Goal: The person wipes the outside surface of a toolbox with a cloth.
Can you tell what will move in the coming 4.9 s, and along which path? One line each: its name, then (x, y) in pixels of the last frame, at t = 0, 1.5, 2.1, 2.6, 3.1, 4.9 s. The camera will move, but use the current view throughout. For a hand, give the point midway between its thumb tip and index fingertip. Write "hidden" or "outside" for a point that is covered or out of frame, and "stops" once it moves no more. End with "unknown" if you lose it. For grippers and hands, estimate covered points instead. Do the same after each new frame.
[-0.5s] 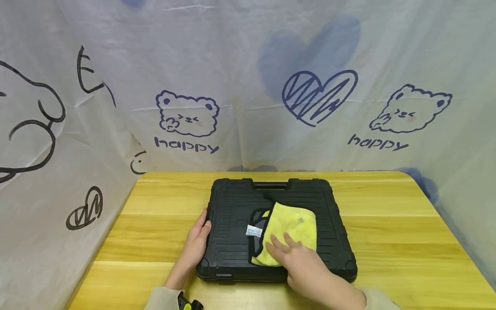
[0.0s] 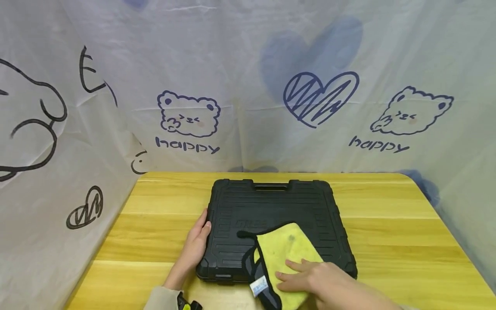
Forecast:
yellow cloth with black trim: (283, 263) (308, 189) (322, 194) (337, 234) (337, 258) (211, 258)
right hand: (283, 280) (316, 186) (320, 202) (323, 240) (313, 267) (210, 243)

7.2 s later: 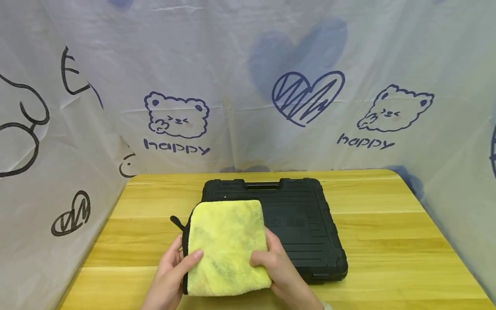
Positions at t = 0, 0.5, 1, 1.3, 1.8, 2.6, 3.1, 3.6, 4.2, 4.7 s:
yellow cloth with black trim: (226, 248) (226, 255) (205, 228) (175, 202) (185, 190) (208, 188) (206, 192) (201, 206) (198, 223) (193, 246)
left hand: (204, 235) (202, 237) (184, 214) (163, 193) (182, 183) (212, 187) (208, 193) (203, 209) (201, 225) (197, 250)
right hand: (244, 242) (251, 237) (279, 217) (309, 212) (313, 213) unknown

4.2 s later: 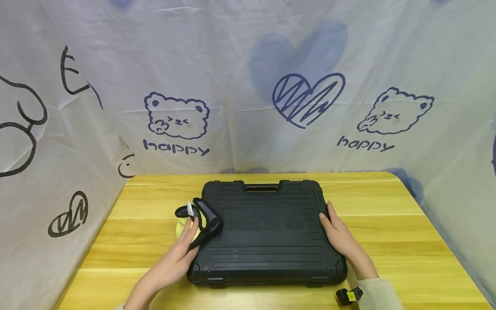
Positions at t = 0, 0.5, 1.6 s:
yellow cloth with black trim: (197, 225) (192, 248) (186, 256)
left hand: (200, 226) (196, 252) (192, 236)

